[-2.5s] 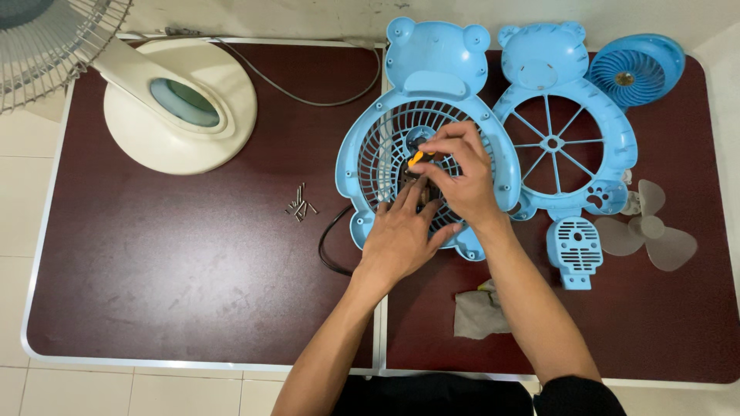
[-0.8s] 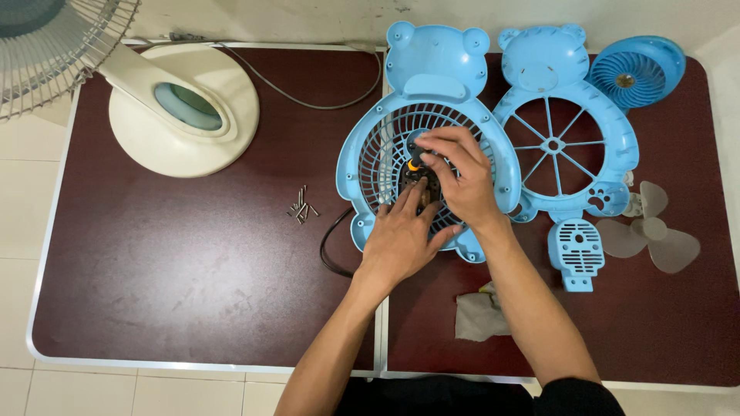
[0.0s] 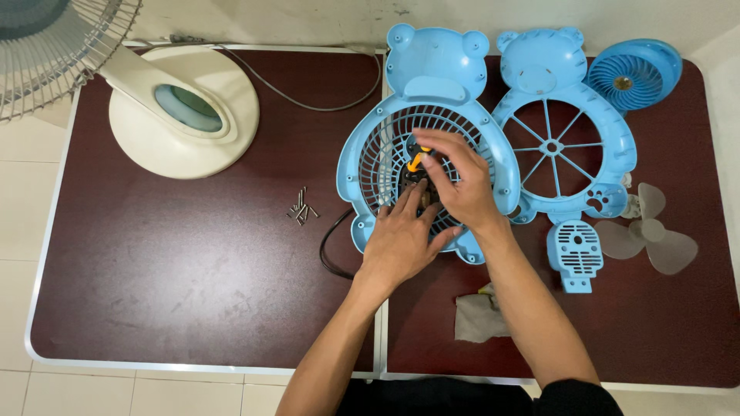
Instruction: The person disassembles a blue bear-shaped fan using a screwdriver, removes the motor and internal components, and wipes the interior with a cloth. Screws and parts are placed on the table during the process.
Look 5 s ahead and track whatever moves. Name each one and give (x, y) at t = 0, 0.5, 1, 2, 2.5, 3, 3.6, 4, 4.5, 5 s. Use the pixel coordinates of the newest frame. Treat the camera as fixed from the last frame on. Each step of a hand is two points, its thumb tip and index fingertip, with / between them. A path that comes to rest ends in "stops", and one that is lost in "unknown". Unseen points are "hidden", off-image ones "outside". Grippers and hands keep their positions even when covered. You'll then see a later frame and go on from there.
orange and black screwdriver: (420, 157) (419, 155) (418, 151) (439, 143) (458, 131) (453, 133) (450, 134) (441, 140) (424, 151) (423, 154)
left hand: (458, 232)/(436, 204) (455, 231)/(435, 204) (388, 172)/(398, 151) (393, 180)/(408, 162) (401, 180)/(408, 167) (401, 176)/(405, 172) stops
right hand: (424, 160)/(421, 143) (423, 155)/(421, 136) (414, 161)/(417, 142) (448, 138)/(445, 126) (474, 124)/(475, 110) (467, 126)/(469, 113) (465, 128)/(466, 114) (446, 135)/(450, 115) (425, 151)/(423, 132) (424, 154)/(421, 136)

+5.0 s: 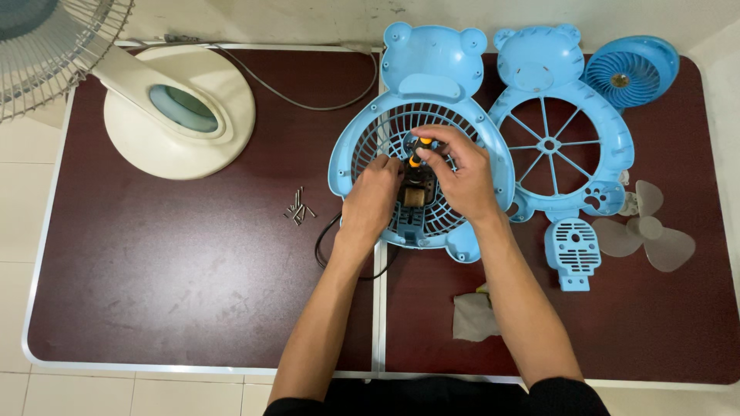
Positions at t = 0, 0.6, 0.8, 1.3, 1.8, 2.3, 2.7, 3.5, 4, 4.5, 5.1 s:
orange and black screwdriver: (420, 151) (419, 153) (421, 151) (420, 152) (422, 154) (428, 153) (456, 139) (434, 162) (435, 162) (434, 162) (427, 170)
right hand: (421, 152)/(417, 133) (420, 153)/(417, 136) (424, 151)/(422, 131) (421, 154)/(418, 133) (416, 153)/(423, 136) (426, 144)/(433, 126) (463, 124)/(452, 116) (413, 169)/(420, 149) (414, 168)/(422, 152) (413, 168)/(421, 152) (414, 185)/(415, 156)

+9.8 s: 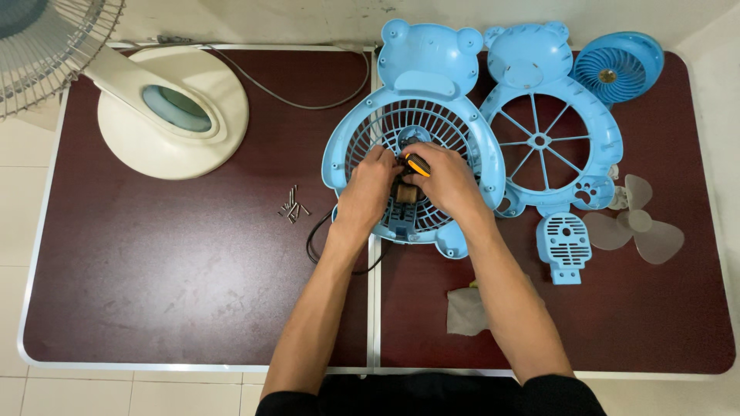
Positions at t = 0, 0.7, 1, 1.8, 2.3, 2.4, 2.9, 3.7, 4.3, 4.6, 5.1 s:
orange and black screwdriver: (416, 165) (421, 166) (427, 158) (460, 180) (462, 179) (462, 181) (462, 182) (467, 175) (468, 166) (460, 138) (440, 129)
small metal screw: hidden hidden (401, 154) (403, 186) hidden hidden hidden hidden hidden hidden hidden
left hand: (398, 168)/(393, 164) (397, 157)/(401, 140) (402, 162)/(407, 144) (397, 204)/(401, 181) (293, 205)/(290, 198) (294, 208)/(290, 204) (293, 208)/(287, 201) (406, 185)/(410, 172) (404, 189)/(415, 179) (403, 192)/(414, 175) (420, 199)/(422, 168)
right hand: (407, 180)/(404, 151) (407, 181)/(408, 153) (413, 167)/(413, 140) (465, 161)/(466, 144) (467, 164)/(471, 147) (467, 164)/(471, 147) (467, 166)/(470, 148) (469, 163)/(481, 141) (471, 157)/(479, 136) (462, 132)/(471, 111) (438, 128)/(444, 105)

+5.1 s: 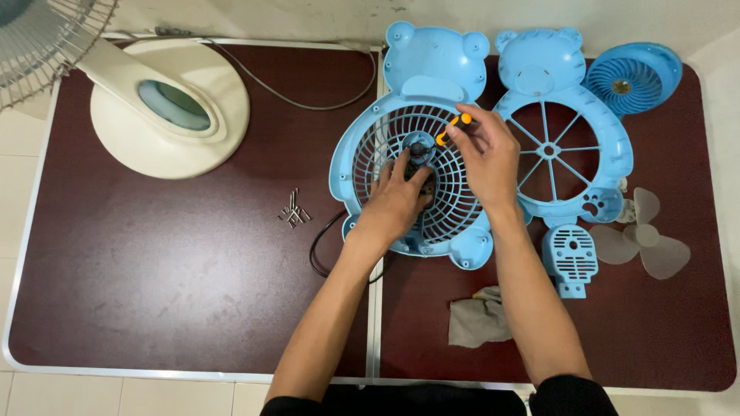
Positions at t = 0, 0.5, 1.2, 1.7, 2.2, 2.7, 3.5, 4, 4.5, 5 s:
orange and black screwdriver: (452, 131) (450, 131) (448, 129) (437, 130) (440, 131) stops
right hand: (450, 130)/(457, 106) (448, 132)/(455, 108) (448, 131)/(451, 106) (433, 133)/(433, 110) (431, 131)/(439, 110) (438, 127)/(442, 109) (435, 129)/(444, 114) (438, 128)/(440, 114) (435, 129)/(440, 109) (439, 128)/(444, 112)

